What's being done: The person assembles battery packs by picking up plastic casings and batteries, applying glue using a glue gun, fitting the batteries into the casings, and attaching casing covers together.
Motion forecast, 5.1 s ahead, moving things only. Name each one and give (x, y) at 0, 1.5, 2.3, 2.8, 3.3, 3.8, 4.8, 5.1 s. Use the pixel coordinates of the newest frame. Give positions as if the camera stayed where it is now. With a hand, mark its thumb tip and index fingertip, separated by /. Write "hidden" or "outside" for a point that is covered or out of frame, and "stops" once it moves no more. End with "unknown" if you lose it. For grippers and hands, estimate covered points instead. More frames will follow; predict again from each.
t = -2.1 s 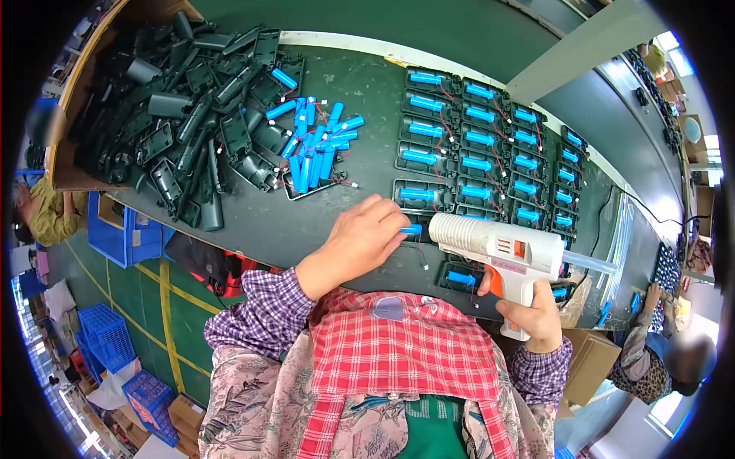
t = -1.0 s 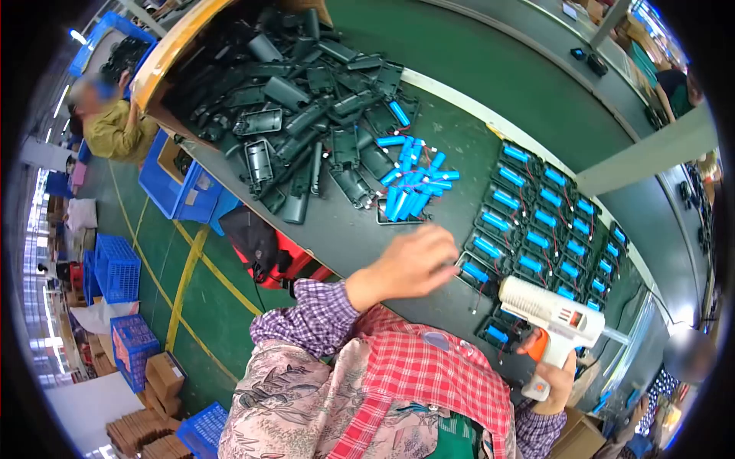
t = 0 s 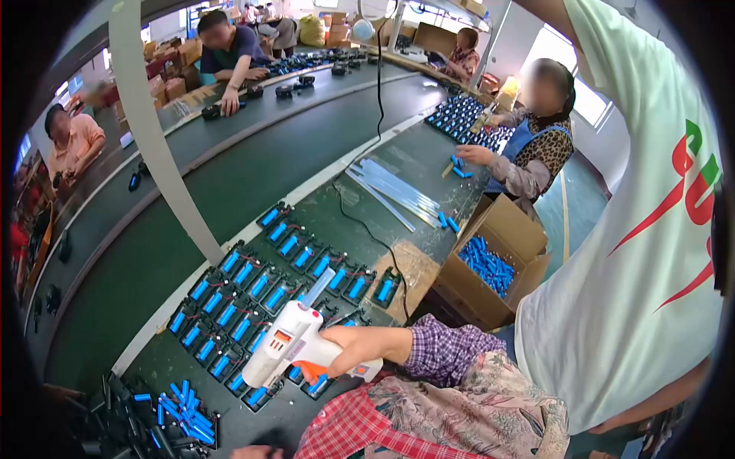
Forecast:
white hot glue gun: (289, 342) (303, 387) (308, 372) (309, 371) (304, 370) (307, 369) (311, 369) (301, 368)
blue battery with wires: hidden hidden hidden (135, 392) (245, 435) (249, 446) (273, 408) (271, 409)
left hand: (277, 454)/(268, 450) (284, 421)/(257, 408) (170, 415)/(167, 414) (133, 397)/(123, 385) (260, 454)/(254, 445) (251, 449)/(243, 450) (275, 416)/(266, 415) (270, 418)/(261, 416)
right hand: (334, 380)/(302, 369) (341, 405)/(304, 394) (349, 395)/(313, 382) (347, 395)/(309, 383) (342, 396)/(306, 376) (348, 395)/(308, 377) (349, 387)/(319, 379) (338, 388)/(307, 374)

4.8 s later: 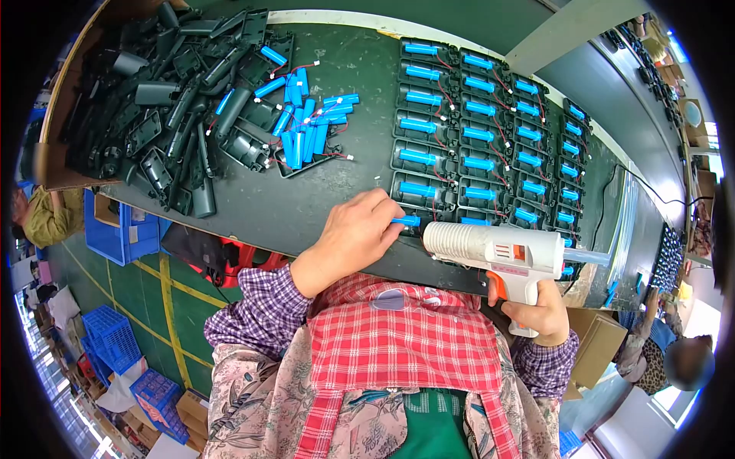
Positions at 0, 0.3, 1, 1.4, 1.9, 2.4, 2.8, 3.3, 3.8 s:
white hot glue gun: (503, 255) (509, 247) (575, 180) (585, 155) (590, 150) (639, 206) (652, 256) (644, 288) (634, 313)
black plastic casing: hidden hidden (238, 24) (238, 24) (258, 32) (341, 73) (327, 70) stops
black casing with blue battery: (423, 49) (423, 49) (423, 49) (423, 49) (423, 49) (423, 49) (430, 51) (514, 74) hidden
black casing with blue battery: (424, 72) (424, 72) (424, 72) (424, 72) (424, 72) (424, 72) (424, 72) (516, 93) hidden
left hand: (397, 229)/(394, 219) (392, 226)/(389, 214) (319, 162)/(325, 130) (255, 68)/(262, 53) (252, 11)/(259, 8) (325, 51)/(331, 46) (415, 56)/(413, 51) (509, 75)/(504, 70) (570, 98)/(561, 93)
right hand: (508, 312)/(493, 268) (513, 307)/(497, 254) (579, 266)/(558, 196) (588, 255)/(563, 178) (597, 239)/(571, 172) (623, 280)/(620, 217) (626, 315)/(634, 263) (620, 332)/(630, 291) (609, 347)/(620, 314)

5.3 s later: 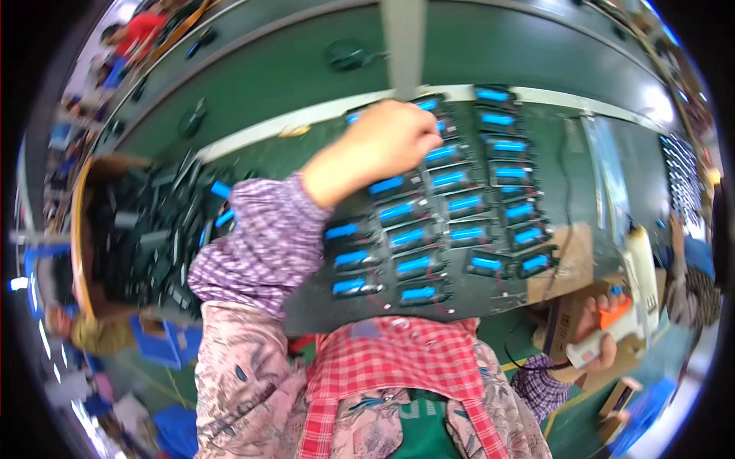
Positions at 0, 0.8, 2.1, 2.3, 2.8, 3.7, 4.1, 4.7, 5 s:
white hot glue gun: (641, 287) (636, 293) (650, 259) (633, 218) (619, 184) (538, 98) (526, 93) (452, 106) (408, 87)
black plastic casing: (257, 188) (257, 188) (257, 188) (257, 188) (257, 188) (257, 188) (296, 184) (345, 206) (342, 189)
black casing with blue battery: (343, 232) (391, 215) hidden hidden hidden hidden hidden hidden hidden
black plastic casing: hidden hidden hidden hidden hidden (213, 210) (279, 219) (282, 224) (284, 227)
left hand: (431, 146)/(426, 141) (374, 238)/(372, 233) (465, 279)/(471, 246) (473, 270)/(475, 234) (195, 155)/(184, 142) (222, 172)/(218, 164) (283, 198)/(274, 177) (340, 189)/(341, 179) (322, 191)/(312, 186)
right hand: (608, 342)/(622, 295) (607, 343)/(621, 296) (618, 320)/(632, 262) (633, 321)/(651, 295) (596, 288)/(601, 190) (548, 228)/(532, 132) (541, 209)/(523, 116) (465, 204)/(451, 130) (417, 169)/(406, 115)

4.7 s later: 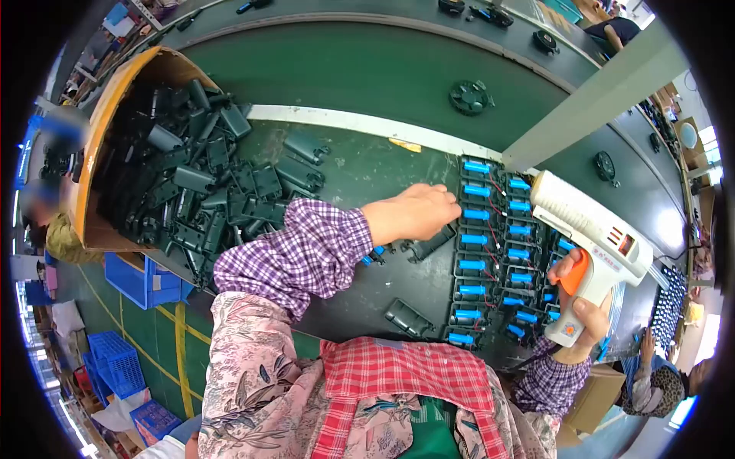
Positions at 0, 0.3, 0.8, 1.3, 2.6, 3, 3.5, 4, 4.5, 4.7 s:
white hot glue gun: (593, 235) (582, 210) (523, 189) (481, 175) (501, 179) (513, 174) (511, 170) (507, 174) (514, 169) (520, 168)
black plastic casing: (432, 241) (435, 224) (412, 185) (416, 171) (431, 171) (431, 171) (431, 171) (437, 174) (434, 164) (430, 163)
blue battery with wires: hidden (372, 244) (372, 244) (372, 244) hidden (405, 207) (430, 172) (430, 170) (430, 164) (427, 160)
left hand: (437, 225)/(442, 216) (420, 219)/(409, 208) (400, 189)/(392, 161) (418, 184)/(416, 153) (416, 215)/(422, 199) (395, 211)/(395, 196) (424, 175)/(421, 168) (423, 174)/(420, 167) (420, 175)/(423, 149) (400, 177)/(405, 156)
right hand: (580, 304)/(575, 242) (573, 275)/(560, 220) (522, 250)/(507, 205) (483, 227)/(472, 198) (506, 233)/(493, 199) (515, 229)/(498, 196) (515, 221)/(498, 190) (511, 225)/(497, 199) (522, 221)/(502, 188) (527, 223)/(510, 189)

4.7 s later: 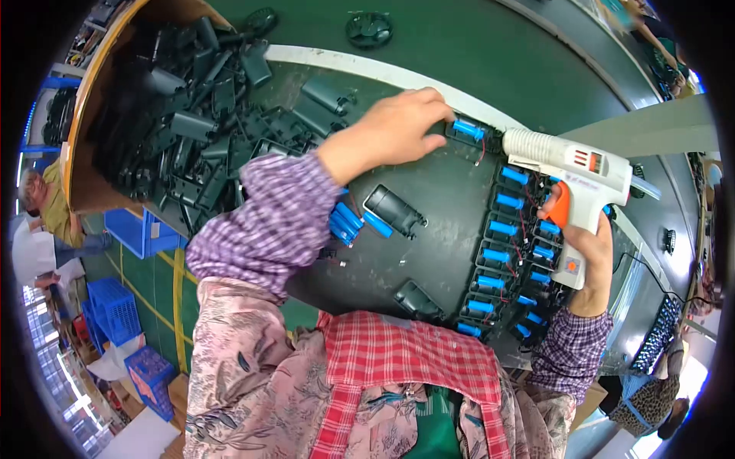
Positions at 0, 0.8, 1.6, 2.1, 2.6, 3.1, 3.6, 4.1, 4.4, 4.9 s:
white hot glue gun: (577, 169) (589, 191) (581, 192) (539, 189) (541, 188) (551, 192) (561, 199) (562, 197) (562, 196) (553, 192)
black plastic casing: (394, 211) (400, 217) (457, 161) (453, 159) (456, 161) (463, 163) stops
blue battery with wires: hidden hidden hidden hidden hidden hidden (420, 177) (441, 196) (460, 172) (462, 161)
left hand: (436, 145)/(445, 122) (395, 212)/(400, 193) (434, 185)/(445, 154) (442, 176)/(451, 144) (439, 172)/(449, 140) (390, 223)/(396, 214) (420, 186)/(423, 176) (434, 201)/(437, 191) (453, 177)/(456, 166) (456, 167)/(456, 156)
right hand: (572, 234)/(559, 187) (576, 259)/(567, 205) (566, 259)/(560, 208) (529, 251)/(521, 209) (535, 248)/(522, 214) (539, 238)/(536, 209) (551, 267)/(543, 215) (551, 264)/(541, 215) (550, 260)/(541, 214) (545, 253)/(535, 218)

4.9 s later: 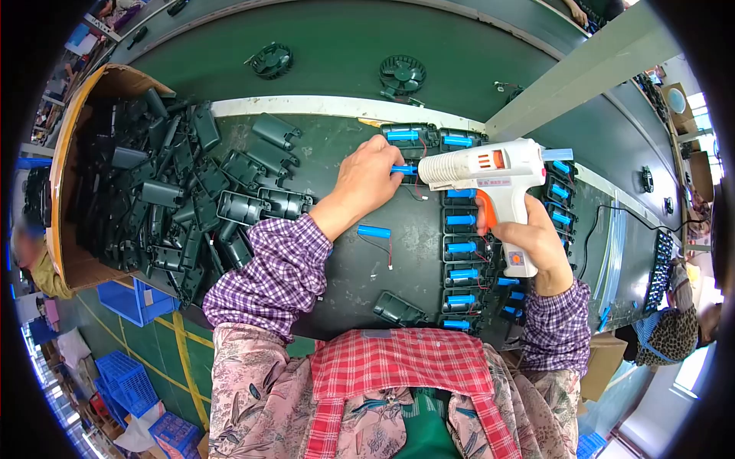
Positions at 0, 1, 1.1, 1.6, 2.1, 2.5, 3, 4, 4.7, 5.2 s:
white hot glue gun: (491, 172) (516, 194) (517, 187) (523, 196) (574, 151) (476, 231) (480, 226) (487, 215) (488, 216) (498, 217)
black plastic casing: (400, 310) (400, 310) (400, 310) (402, 312) (394, 212) (393, 210) (391, 210) (406, 214) (405, 206) (396, 193)
blue battery with wires: (373, 232) (380, 235) (370, 217) (313, 214) (313, 214) (313, 214) (342, 213) (399, 211) (398, 203) (395, 191)
left hand: (399, 176)/(396, 166) (370, 233)/(372, 222) (353, 219)/(354, 212) (390, 301)/(393, 291) (378, 205)/(374, 199) (384, 225)/(388, 194) (345, 199)/(346, 183) (389, 210)/(393, 201) (390, 207)/(388, 197) (347, 192)/(352, 183)
right hand: (498, 233)/(481, 202) (517, 259)/(502, 212) (518, 261)/(501, 215) (527, 276)/(506, 217) (571, 236)/(548, 171) (475, 296)/(461, 257) (477, 288)/(465, 255) (488, 277)/(473, 239) (489, 277)/(472, 238) (499, 276)/(482, 231)

